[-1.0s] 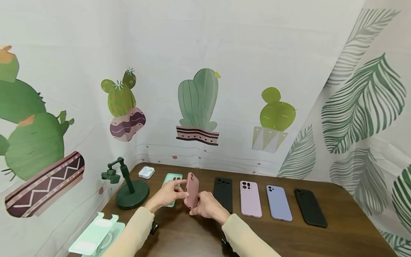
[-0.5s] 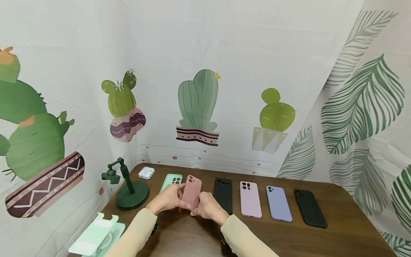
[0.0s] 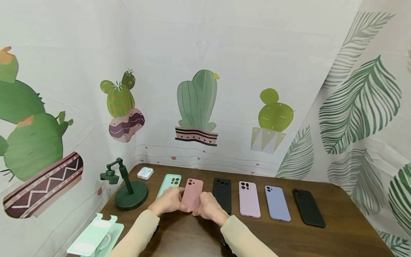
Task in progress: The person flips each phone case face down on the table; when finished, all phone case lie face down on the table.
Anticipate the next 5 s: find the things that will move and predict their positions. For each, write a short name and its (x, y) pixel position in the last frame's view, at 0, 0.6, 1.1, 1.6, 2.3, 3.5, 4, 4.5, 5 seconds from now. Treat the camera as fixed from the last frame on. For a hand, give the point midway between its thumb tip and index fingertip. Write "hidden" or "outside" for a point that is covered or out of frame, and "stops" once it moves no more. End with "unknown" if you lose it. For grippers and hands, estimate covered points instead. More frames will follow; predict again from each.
left hand: (188, 202) (191, 205) (191, 207) (186, 199) (163, 198) (162, 203) (168, 200) (173, 198) (173, 197)
right hand: (197, 212) (199, 212) (200, 212) (196, 206) (177, 205) (173, 207) (174, 205) (174, 203) (170, 203)

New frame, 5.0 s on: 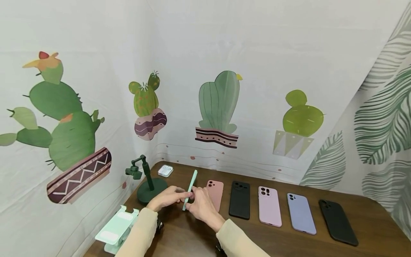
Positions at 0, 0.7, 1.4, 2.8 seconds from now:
left hand: (191, 196) (180, 187) (178, 195) (179, 196)

